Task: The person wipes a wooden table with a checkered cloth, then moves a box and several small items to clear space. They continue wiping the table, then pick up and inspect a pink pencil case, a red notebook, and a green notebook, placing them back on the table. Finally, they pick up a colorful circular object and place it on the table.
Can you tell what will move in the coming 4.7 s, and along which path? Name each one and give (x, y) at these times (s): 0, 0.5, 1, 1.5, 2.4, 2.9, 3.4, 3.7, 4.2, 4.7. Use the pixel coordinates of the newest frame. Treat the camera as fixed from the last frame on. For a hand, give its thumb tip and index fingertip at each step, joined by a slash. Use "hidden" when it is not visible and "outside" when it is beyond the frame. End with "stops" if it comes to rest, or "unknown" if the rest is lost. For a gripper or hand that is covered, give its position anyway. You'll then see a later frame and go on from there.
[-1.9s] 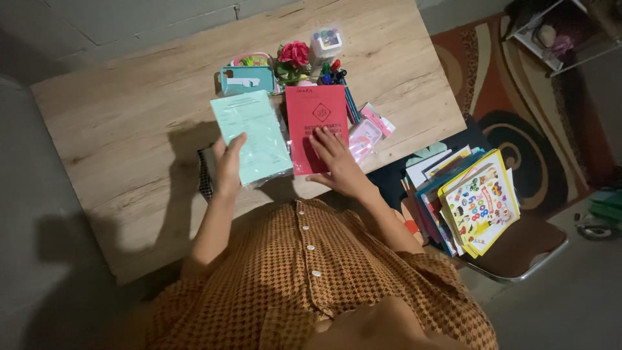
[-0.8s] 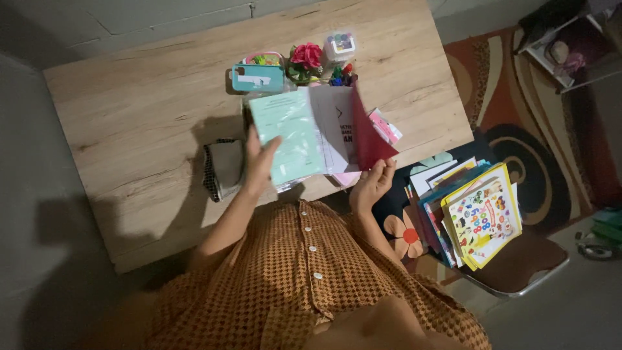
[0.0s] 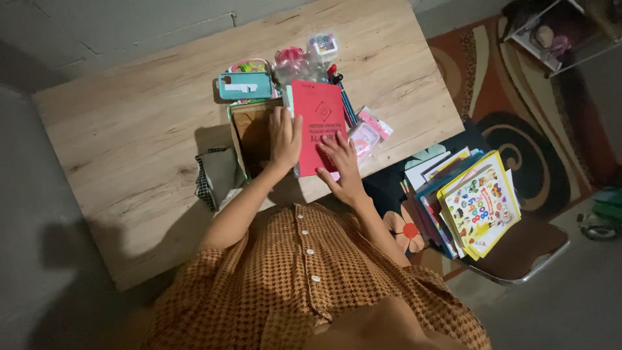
red notebook: (320, 126) (316, 128) (369, 134) (356, 143) (364, 139) stops
colorful letter wheel in plastic bag: hidden hidden (290, 137) (290, 137) (279, 134) (279, 131) (277, 131) (278, 131) (278, 127) (274, 114)
left hand: (299, 116)/(294, 114) (308, 140)/(286, 111) (347, 143)/(345, 109) (345, 179)/(353, 173) (261, 122)/(257, 116) (261, 121)/(259, 122) (259, 123)/(259, 122) (259, 121)/(257, 120) (260, 116)/(256, 115) (264, 118)/(268, 116)
right hand: (314, 168)/(317, 144) (325, 146)/(336, 125) (363, 150)/(377, 136) (352, 156)/(372, 152) (302, 123)/(306, 111) (296, 133)/(302, 109) (288, 140)/(291, 109) (288, 136)/(286, 111) (298, 127)/(298, 111) (290, 113)/(291, 78)

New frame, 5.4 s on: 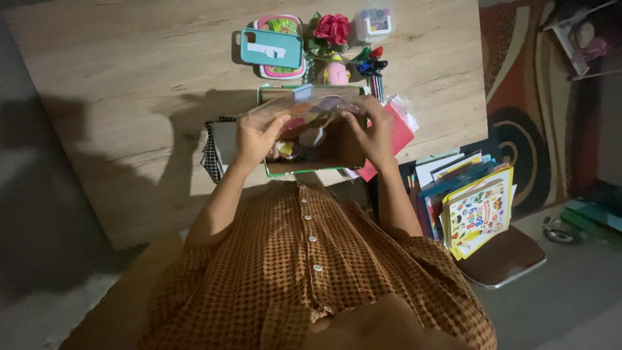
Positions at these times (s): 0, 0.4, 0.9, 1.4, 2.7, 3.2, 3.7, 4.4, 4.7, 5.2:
colorful letter wheel in plastic bag: (313, 111) (314, 109) (330, 121) (358, 149) (167, 140) (152, 123) (329, 128) (346, 151) (338, 149) (347, 135)
black and white checkered cloth: (220, 147) (220, 147) (220, 147) (220, 147) (220, 147) (209, 190) (286, 117) (382, 95) (364, 139) (375, 143)
left hand: (285, 115)/(290, 114) (300, 104)/(300, 97) (298, 106)/(298, 96) (268, 156)/(248, 135) (145, 150)/(138, 146) (131, 144)/(109, 129) (287, 140)/(289, 127) (308, 141)/(323, 132) (303, 132)/(313, 120) (341, 155)/(328, 132)
right hand: (341, 112)/(349, 102) (341, 98)/(346, 87) (354, 110)/(364, 91) (378, 150)/(385, 140) (236, 195)/(229, 190) (228, 205)/(218, 189) (291, 165)/(294, 139) (363, 124)/(394, 106) (356, 139)/(379, 116) (376, 132)/(392, 122)

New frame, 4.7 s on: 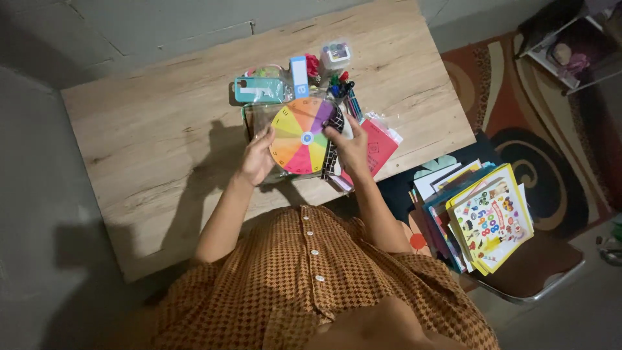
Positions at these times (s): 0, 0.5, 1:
colorful letter wheel in plastic bag: (305, 137) (312, 125) (316, 130)
black and white checkered cloth: (334, 136) (342, 135) (345, 154)
left hand: (274, 127)/(284, 120) (316, 150)/(302, 133) (315, 152)/(298, 132)
right hand: (322, 131)/(339, 110) (335, 119)/(347, 110) (333, 140)/(346, 122)

